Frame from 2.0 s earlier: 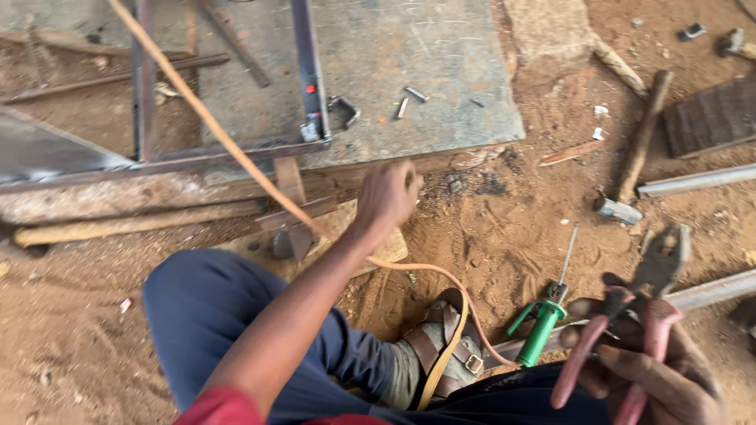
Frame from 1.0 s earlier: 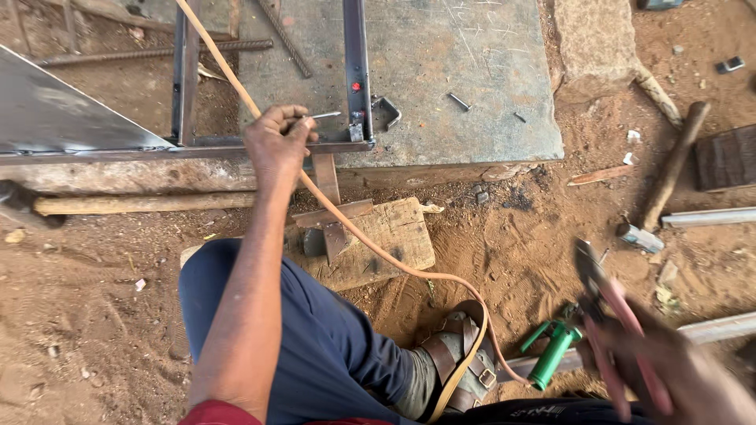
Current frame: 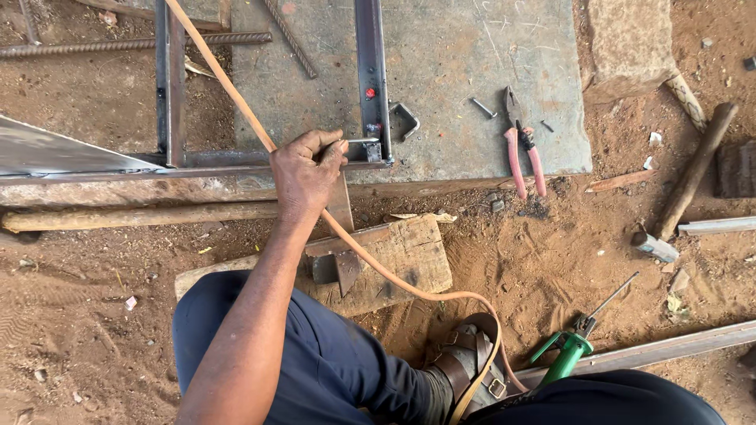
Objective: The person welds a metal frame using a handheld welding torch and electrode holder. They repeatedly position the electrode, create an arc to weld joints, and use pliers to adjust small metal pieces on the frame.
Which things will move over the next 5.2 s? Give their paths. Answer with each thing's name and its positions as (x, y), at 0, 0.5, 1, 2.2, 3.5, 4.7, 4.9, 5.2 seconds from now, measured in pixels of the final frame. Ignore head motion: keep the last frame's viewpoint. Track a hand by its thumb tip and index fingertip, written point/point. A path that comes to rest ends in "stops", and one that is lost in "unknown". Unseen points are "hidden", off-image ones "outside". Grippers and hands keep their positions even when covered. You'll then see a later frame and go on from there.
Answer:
green electrode holder with welding rod: (571, 352) (584, 345) outside (562, 268) (506, 299) (557, 289) (565, 285) (549, 288)
small steel pin: (360, 141) (363, 141) (362, 144) (354, 152) hidden (353, 155) (353, 154) (354, 164)
right hand: (627, 301)/(629, 301) (654, 310)/(652, 306) outside (531, 297)/(579, 240) (485, 335)/(560, 262) (520, 324)/(616, 254) (524, 323)/(618, 257) (515, 324)/(596, 258)

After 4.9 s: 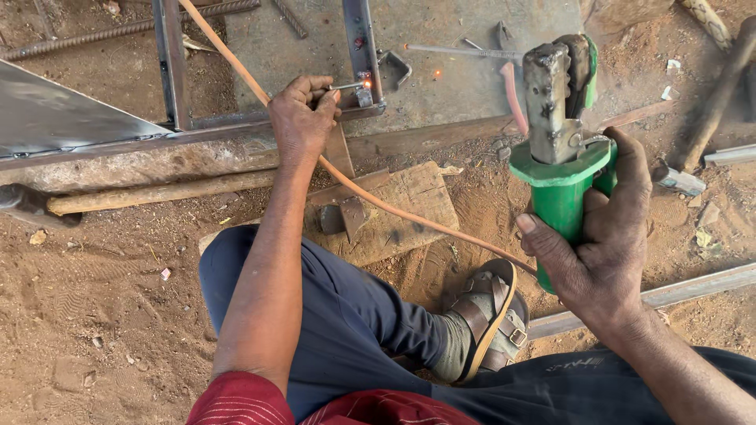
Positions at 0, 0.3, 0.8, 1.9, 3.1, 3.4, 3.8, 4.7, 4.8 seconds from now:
pliers with pink handles: (512, 73) (512, 73) (512, 73) (512, 73) (512, 73) (512, 73) (512, 73) (514, 110) (518, 110)
green electrode holder with welding rod: (560, 177) (546, 186) (508, 188) (518, 173) (524, 215) (635, 258) (659, 251) outside outside
small steel pin: (347, 86) (348, 95) (350, 95) hidden (355, 118) stops
left hand: (336, 94)/(331, 83) (336, 102)/(334, 90) (333, 100)/(333, 95) (329, 102)/(330, 104) (323, 133)/(321, 124) (206, 239)/(206, 233) (278, 326)/(245, 308) (518, 117)/(525, 134) (519, 115)/(528, 132)
right hand: (524, 224)/(611, 140) (516, 228)/(591, 148) (489, 228)/(547, 145) (500, 211)/(553, 141) (506, 235)/(560, 185) (650, 226)/(633, 203) (693, 213)/(663, 211) outside outside/(751, 219)

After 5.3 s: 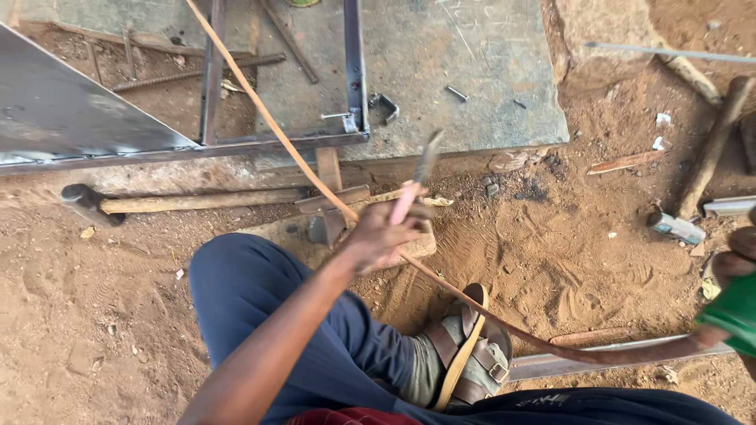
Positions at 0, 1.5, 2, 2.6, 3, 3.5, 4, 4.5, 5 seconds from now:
pliers with pink handles: (411, 189) (318, 159) (317, 161) (313, 162) stops
green electrode holder with welding rod: (732, 313) (465, 198) (440, 214) (447, 203) stops
small steel pin: (335, 116) (353, 111) (348, 112) hidden hidden hidden hidden hidden (346, 119)
left hand: (419, 230)/(425, 208) (337, 184)/(339, 179) (338, 183)/(337, 181) (335, 183)/(334, 182) (333, 184)/(332, 184) (333, 185)/(332, 183) (332, 187)/(335, 184) (335, 188)/(334, 191) (335, 189)/(334, 176)
right hand: outside/(743, 229) (471, 223)/(484, 156) (455, 232)/(454, 169) (454, 227)/(462, 160) stops

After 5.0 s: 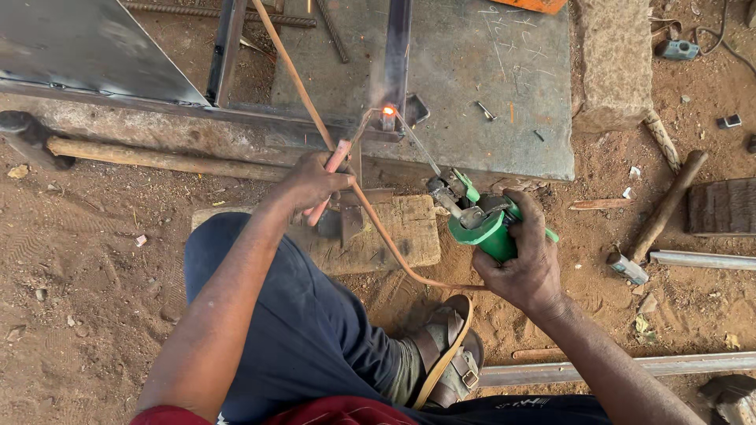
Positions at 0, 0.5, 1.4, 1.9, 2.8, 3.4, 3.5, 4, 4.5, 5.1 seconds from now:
pliers with pink handles: (340, 156) (341, 153) (337, 119) (329, 127) (334, 114) (342, 114) stops
green electrode holder with welding rod: (484, 227) (539, 198) (542, 215) (553, 211) (518, 203) (494, 193) stops
left hand: (351, 181)/(347, 166) (347, 183)/(338, 174) (316, 120)/(322, 111) (296, 131)/(313, 110) (319, 145)/(328, 127) (332, 141)/(336, 129) stops
right hand: (484, 249)/(514, 190) (517, 228)/(573, 172) (523, 234)/(568, 189) (533, 230)/(569, 194) (498, 230)/(552, 178) (480, 220)/(528, 167) stops

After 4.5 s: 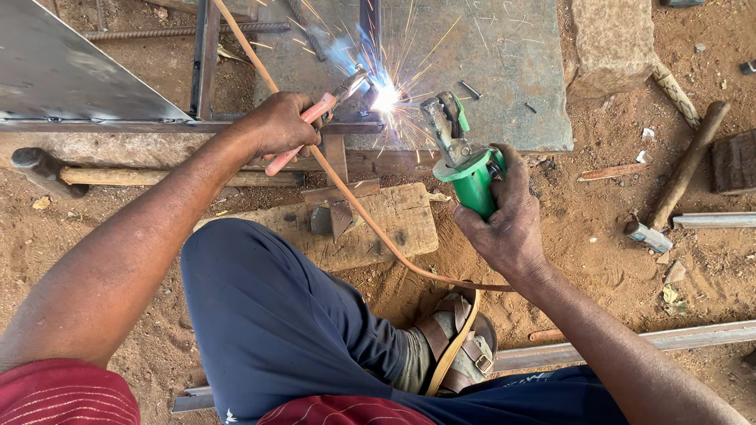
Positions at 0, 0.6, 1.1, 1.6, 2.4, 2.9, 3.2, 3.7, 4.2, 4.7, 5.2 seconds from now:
pliers with pink handles: (320, 110) (315, 109) (312, 112) (311, 110) (335, 123) (347, 89) (350, 94) (338, 110) (325, 111) (327, 102) (303, 112)
green electrode holder with welding rod: (469, 175) (468, 171) (470, 172) (478, 169) hidden hidden hidden (590, 128) (550, 129) (481, 111) (505, 128)
left hand: (313, 142)/(313, 129) (311, 140)/(310, 129) (305, 140)/(306, 131) (305, 141)/(306, 130) (339, 145)/(336, 139) (347, 121)/(330, 105) (346, 133)/(329, 105) (336, 142)/(325, 122) (317, 139)/(308, 115) (321, 135)/(311, 110) (301, 141)/(298, 120)
right hand: (456, 205)/(498, 144) (456, 201)/(499, 142) (457, 204)/(499, 144) (465, 197)/(513, 134) unknown

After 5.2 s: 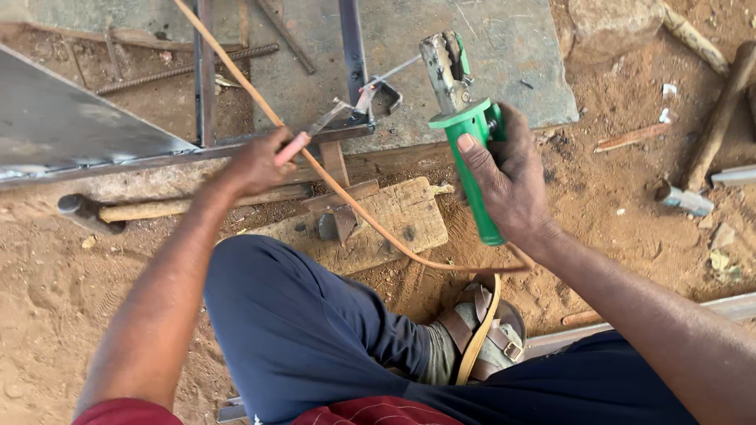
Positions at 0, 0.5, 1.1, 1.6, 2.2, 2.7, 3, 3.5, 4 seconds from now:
green electrode holder with welding rod: (467, 137) (468, 143) (459, 145) (462, 141) (464, 140) (464, 140) (464, 140) (501, 106) (502, 142)
left hand: (299, 168)/(294, 149) (281, 165)/(279, 141) (282, 163)/(283, 137) (285, 163)/(286, 138) (285, 163)/(287, 137) (284, 163)/(284, 139) (283, 163)/(282, 139) (257, 156)/(275, 129) (264, 138)/(275, 107)
right hand: (465, 140)/(484, 102) (470, 140)/(480, 117) (461, 144)/(477, 123) (464, 138)/(473, 120) (467, 137)/(471, 124) (468, 136)/(473, 122) (467, 138)/(474, 123) (502, 113)/(516, 78) (504, 136)/(508, 124)

